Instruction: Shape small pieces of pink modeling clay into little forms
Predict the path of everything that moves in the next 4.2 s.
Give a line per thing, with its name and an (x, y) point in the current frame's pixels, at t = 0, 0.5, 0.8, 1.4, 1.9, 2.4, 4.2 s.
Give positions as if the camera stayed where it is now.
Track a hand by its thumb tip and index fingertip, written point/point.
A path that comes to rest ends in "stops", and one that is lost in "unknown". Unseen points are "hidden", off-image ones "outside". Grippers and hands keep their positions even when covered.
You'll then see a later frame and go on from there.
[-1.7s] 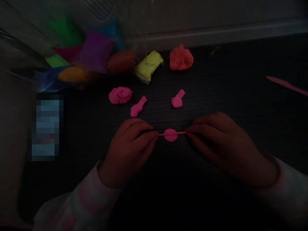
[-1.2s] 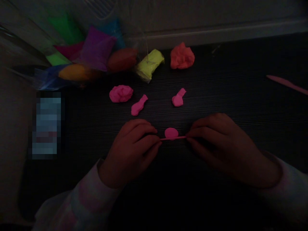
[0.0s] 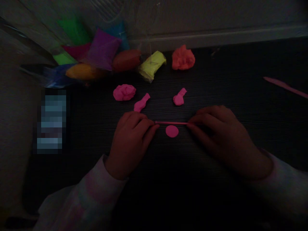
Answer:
flat pink clay disc: (172, 132) (172, 132) (171, 136) (170, 111) hidden hidden hidden
thin pink sculpting stick: (173, 123) (223, 83) (237, 79) (272, 72) hidden hidden hidden
left hand: (156, 127)/(154, 126) (174, 139)/(171, 129) (173, 143)/(170, 139) (187, 105)/(179, 112) unknown
right hand: (190, 126)/(188, 124) (231, 95)/(233, 100) (241, 91)/(242, 98) (282, 76)/(281, 78) unknown

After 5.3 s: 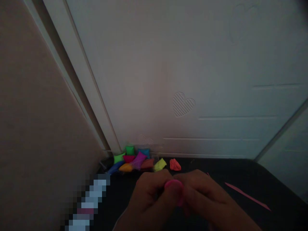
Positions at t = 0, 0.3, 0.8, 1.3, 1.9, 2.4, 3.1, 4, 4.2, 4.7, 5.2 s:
flat pink clay disc: (174, 187) (176, 180) (184, 182) (184, 184) (186, 191) (186, 192) (189, 187) (185, 185) (180, 185) (177, 170) (180, 171)
left hand: (181, 181)/(182, 209) (177, 170)/(183, 196) (188, 188)/(186, 210) (186, 187)/(183, 203) (182, 190)/(184, 205) (182, 191)/(187, 204) (177, 187)/(185, 204) (159, 172)/(166, 185) (172, 181)/(175, 175) (174, 170)/(176, 178) (179, 175)/(184, 193)
right hand: (178, 191)/(178, 216) (176, 176)/(171, 200) (184, 178)/(176, 196) unknown

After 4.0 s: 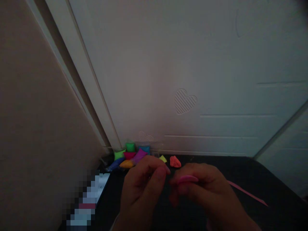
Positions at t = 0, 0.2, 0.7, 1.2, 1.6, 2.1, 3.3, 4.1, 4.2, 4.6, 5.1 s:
flat pink clay disc: (187, 180) (182, 179) (179, 165) (182, 166) (180, 171) (179, 176) (182, 175) (185, 180) (188, 184) stops
left hand: (162, 166)/(169, 179) (175, 175)/(177, 170) (176, 165)/(178, 173) (181, 170)/(185, 188) (179, 167)/(181, 188) (176, 170)/(182, 190) (179, 179)/(187, 182) (183, 179)/(188, 192) (185, 181)/(189, 195) (184, 182)/(187, 196) (176, 182)/(182, 198)
right hand: (172, 187)/(172, 202) (169, 183)/(167, 197) (177, 170)/(173, 182) (180, 169)/(170, 181) (178, 177)/(171, 192) (178, 180)/(171, 192) (182, 178)/(173, 189) (192, 184)/(180, 182) (191, 181)/(183, 189) (188, 179)/(184, 196) (187, 195)/(180, 174)

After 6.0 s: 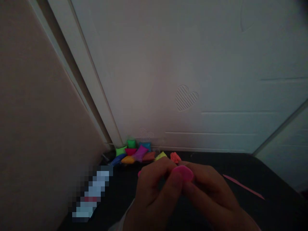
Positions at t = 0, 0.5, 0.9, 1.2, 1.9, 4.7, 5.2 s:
flat pink clay disc: (182, 174) (182, 174) (180, 174) (182, 175) (187, 175) (177, 190) (180, 185)
left hand: (177, 172)/(184, 185) (181, 169)/(186, 185) (179, 168)/(187, 184) (181, 168)/(184, 179) (185, 173)/(188, 188) (182, 185)/(183, 204) (180, 180)/(183, 193)
right hand: (180, 185)/(176, 193) (183, 185)/(185, 204) (180, 187)/(183, 203) (180, 184)/(186, 203) (189, 175)/(183, 200) (177, 202)/(190, 214) (181, 197)/(187, 213)

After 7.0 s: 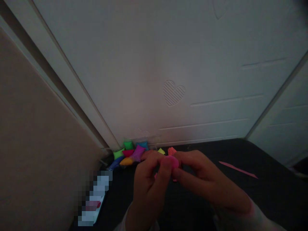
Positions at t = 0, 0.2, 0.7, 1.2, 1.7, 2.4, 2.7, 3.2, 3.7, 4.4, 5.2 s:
flat pink clay disc: (171, 163) (174, 160) (172, 153) (172, 153) (170, 155) (169, 153) (171, 151) (171, 150) (173, 152) (174, 150) (168, 152)
left hand: (168, 158)/(175, 174) (175, 164)/(178, 179) (172, 157)/(175, 153) (171, 157)/(175, 152) (170, 156)/(173, 154) (171, 152)/(171, 154) (171, 150)/(172, 147) (170, 149)/(172, 146) (176, 154)/(177, 150) (174, 155)/(177, 152) (163, 152)/(166, 151)
right hand: (170, 172)/(167, 184) (176, 167)/(175, 181) (173, 156)/(172, 158) (172, 156)/(169, 155) (169, 162)/(168, 159) (167, 160)/(167, 165) (168, 157)/(168, 163) (173, 153)/(172, 151) (174, 153)/(174, 148) (176, 150)/(177, 154) (170, 155)/(171, 155)

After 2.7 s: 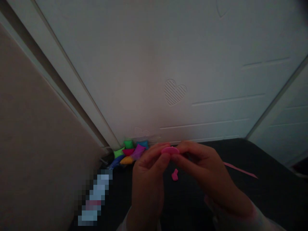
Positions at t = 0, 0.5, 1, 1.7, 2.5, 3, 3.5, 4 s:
flat pink clay disc: (170, 151) (170, 151) (172, 152) (173, 151) (167, 153) (165, 152) (165, 154) (164, 157)
left hand: (170, 150)/(171, 148) (169, 150)/(171, 147) (175, 155)/(176, 151) (173, 156)/(176, 153) (162, 153)/(165, 152) (166, 149)/(170, 151) (167, 151)/(169, 150) (168, 153)/(171, 153)
right hand: (167, 157)/(167, 163) (172, 154)/(171, 151) (172, 154)/(173, 149) (175, 151)/(176, 155) (168, 156)/(169, 156) (165, 159)/(164, 160) (164, 159)/(163, 162) (161, 163)/(165, 172)

